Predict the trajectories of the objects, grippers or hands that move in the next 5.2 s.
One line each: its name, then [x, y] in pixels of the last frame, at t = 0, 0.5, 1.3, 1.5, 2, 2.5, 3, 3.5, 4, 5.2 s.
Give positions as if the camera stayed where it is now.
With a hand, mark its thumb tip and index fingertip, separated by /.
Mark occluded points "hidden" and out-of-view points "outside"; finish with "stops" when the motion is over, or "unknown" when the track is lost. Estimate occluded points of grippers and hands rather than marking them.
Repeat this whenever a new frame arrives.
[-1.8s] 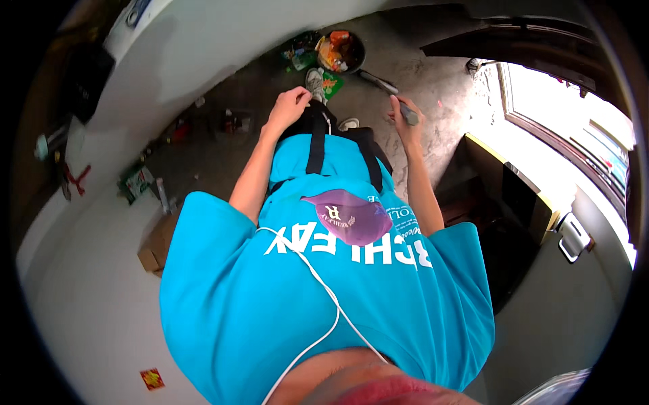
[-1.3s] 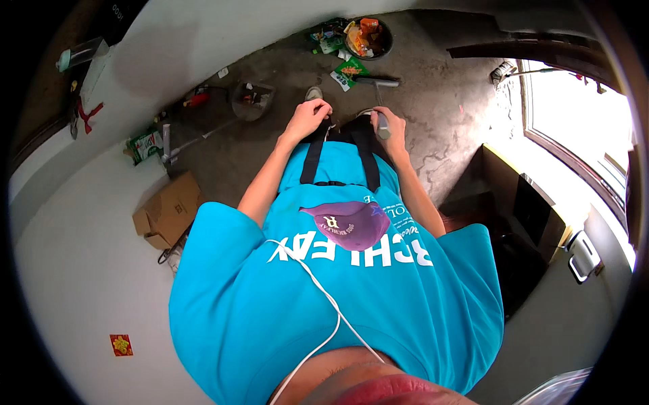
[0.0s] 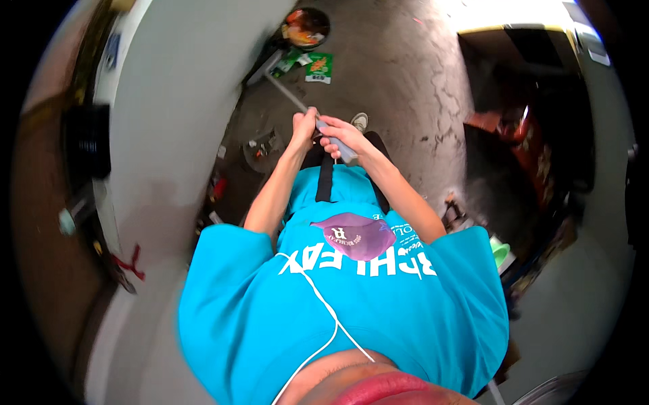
gray long-handled broom: [296, 101] [406, 135] [434, 191] [419, 206] [423, 210] [413, 241] [474, 225] [506, 207] [527, 215] [537, 245]
left hand: [317, 109]/[320, 120] [401, 141]/[396, 149] [411, 196]/[409, 190] [400, 205]/[399, 193] [401, 199]/[402, 191] [400, 231]/[400, 224] [457, 227]/[454, 218] [492, 209]/[487, 203] [518, 216]/[515, 213] [531, 243]/[532, 240]
right hand: [326, 128]/[321, 118] [416, 165]/[410, 162] [424, 199]/[423, 199] [420, 210]/[420, 208] [419, 211]/[420, 208] [411, 238]/[412, 235] [466, 229]/[464, 226] [504, 214]/[503, 215] [525, 219]/[523, 219] [539, 247]/[540, 245]

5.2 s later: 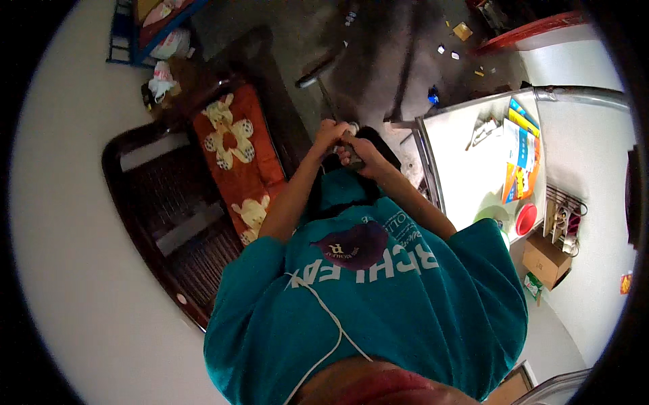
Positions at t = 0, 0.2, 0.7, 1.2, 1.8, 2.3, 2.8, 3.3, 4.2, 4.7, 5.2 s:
gray long-handled broom: [332, 109] [331, 69] [332, 38] [393, 15] [462, 30] [464, 7] outside outside [477, 2] [460, 13] [492, 22]
tan cardboard square: [462, 31] [462, 31] [462, 31] [462, 31] [462, 31] [462, 31] [462, 31] [462, 31] [462, 31] [433, 60] [389, 92]
left hand: [346, 121]/[343, 129] [340, 82]/[336, 90] [333, 56]/[327, 61] [385, 32]/[378, 35] [451, 35]/[447, 35] [450, 11]/[448, 10] [446, 6]/[445, 7] [458, 1]/[457, 2] [464, 7]/[461, 5] [442, 15]/[437, 12] [476, 26]/[470, 22]
right hand: [344, 130]/[342, 137] [336, 84]/[333, 89] [326, 47]/[321, 49] [381, 24]/[376, 23] [439, 24]/[433, 25] outside/[440, 4] outside outside outside outside [480, 7]/[478, 4]

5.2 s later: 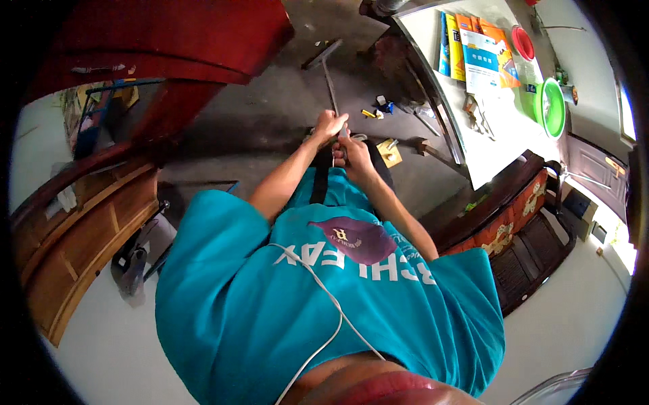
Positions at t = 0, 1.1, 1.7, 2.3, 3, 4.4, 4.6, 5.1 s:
gray long-handled broom: [333, 96] [344, 96] [379, 118] [382, 130] [333, 63] [398, 183] [397, 166] [373, 135]
small yellow stick-shaped wrapper: [368, 113] [368, 113] [368, 113] [360, 117] [368, 152] stops
left hand: [345, 117]/[344, 125] [344, 126]/[336, 126] [372, 136]/[364, 139] [369, 154]/[359, 152] [337, 83]/[329, 88] [382, 199]/[373, 197] [384, 184]/[375, 183] [366, 156]/[358, 155]
right hand: [341, 137]/[338, 142] [341, 135]/[338, 136] [371, 148]/[367, 148] [368, 158]/[365, 159] [341, 90]/[338, 92] [388, 213]/[385, 213] [388, 199]/[384, 200] [370, 167]/[367, 168]

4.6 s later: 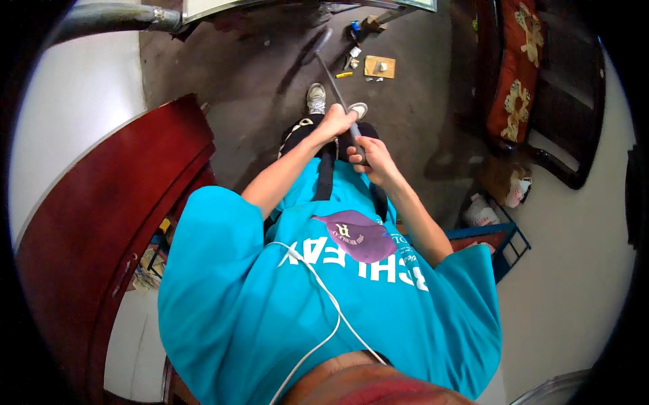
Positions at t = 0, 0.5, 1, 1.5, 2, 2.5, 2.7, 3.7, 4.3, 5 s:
gray long-handled broom: [338, 93] [296, 91] [297, 90] [297, 86] [296, 80] [382, 93] [388, 73] [367, 95] [395, 115] [386, 201]
crumpled blue wrapper: [355, 27] [355, 27] [355, 27] [355, 27] [355, 27] [355, 27] [356, 30] [361, 46] [406, 66] [406, 66]
left hand: [353, 115]/[348, 121] [319, 107]/[314, 114] [318, 110]/[316, 118] [318, 106]/[311, 111] [318, 100]/[313, 108] [393, 120]/[381, 124] [389, 91]/[381, 96] [373, 117]/[364, 120] [409, 138]/[398, 144] [404, 189]/[408, 191]
right hand: [357, 138]/[355, 143] [320, 123]/[319, 126] [318, 130]/[316, 135] [319, 121]/[315, 126] [319, 120]/[317, 126] [400, 141]/[396, 145] [405, 114]/[402, 118] [379, 139]/[375, 140] [426, 164]/[423, 167] [415, 201]/[418, 205]

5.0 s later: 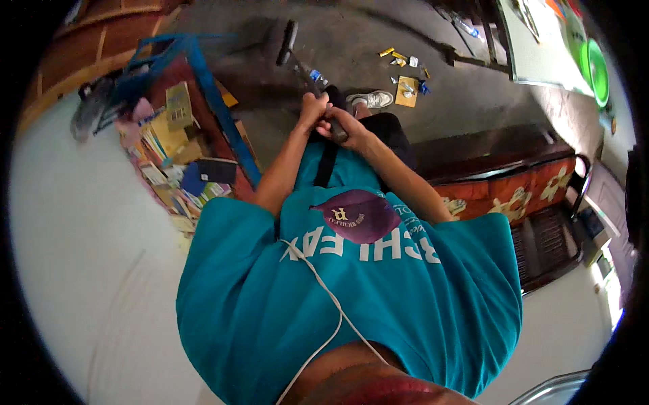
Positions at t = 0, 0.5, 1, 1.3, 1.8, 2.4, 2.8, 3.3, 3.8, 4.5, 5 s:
gray long-handled broom: [307, 79] [309, 141] [359, 143] [410, 142] [411, 114] [450, 132] [422, 137] [470, 141] [490, 154] [507, 147] [549, 152]
tan cardboard square: [407, 91] [407, 91] [407, 91] [407, 91] [407, 91] [421, 106] [435, 111] [457, 119] [495, 130] [503, 121] [546, 131]
crumpled blue wrapper: [423, 88] [423, 88] [423, 88] [423, 88] [423, 88] [423, 88] [423, 88] [447, 104] [502, 140] [488, 118] [498, 119]
small yellow stick-shaped wrapper: [386, 52] [386, 52] [386, 52] [386, 52] [386, 52] [429, 73] [442, 57] stops
left hand: [327, 98]/[327, 105] [329, 142]/[329, 148] [389, 153]/[381, 156] [424, 157]/[415, 160] [430, 127]/[422, 129] [463, 155]/[454, 154] [434, 145]/[431, 149] [480, 150]/[477, 156] [500, 166]/[498, 173] [510, 155]/[504, 157] [551, 163]/[550, 167]
right hand: [328, 108]/[324, 115] [329, 157]/[330, 160] [386, 174]/[384, 177] [425, 179]/[425, 183] [442, 149]/[441, 154] [471, 175]/[465, 179] [447, 163]/[444, 168] [490, 171]/[490, 173] [510, 187]/[507, 192] [523, 176]/[522, 179] [559, 177]/[557, 182]

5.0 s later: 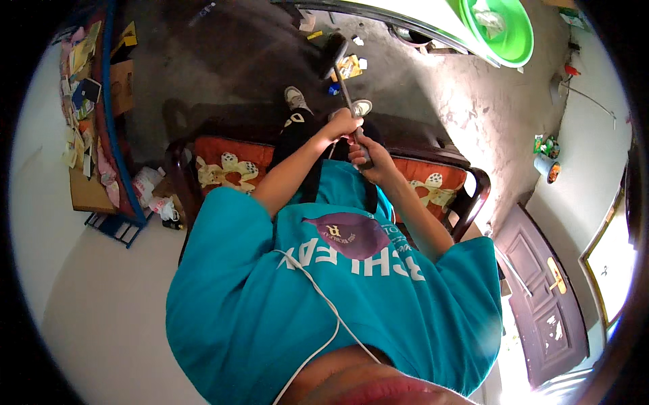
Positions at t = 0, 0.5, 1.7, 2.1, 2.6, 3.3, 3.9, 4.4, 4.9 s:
gray long-handled broom: [346, 95] [324, 87] [396, 107] [359, 125] [411, 114] [486, 126] [485, 127] [499, 134] [495, 144]
tan cardboard square: [347, 68] [345, 69] [387, 87] [369, 86] [399, 78] [452, 88] [478, 95] stops
crumpled blue wrapper: [334, 89] [334, 89] [334, 89] [334, 89] [372, 78] [449, 86] [476, 97] stops
small yellow stick-shaped wrapper: [314, 35] [314, 35] [314, 35] [314, 35] [423, 77] hidden hidden hidden hidden
left hand: [361, 121]/[360, 128] [343, 104]/[338, 110] [400, 123]/[394, 129] [373, 127]/[376, 133] [418, 126]/[416, 130] [484, 136]/[482, 139] [484, 139]/[476, 141] [494, 143]/[489, 146] [495, 150]/[493, 155]
right hand: [360, 133]/[353, 139] [344, 116]/[336, 119] [411, 143]/[409, 149] [387, 140]/[387, 142] [432, 143]/[429, 144] [501, 155]/[500, 156] [496, 156]/[496, 157] [511, 157]/[511, 162] [506, 161]/[506, 163]

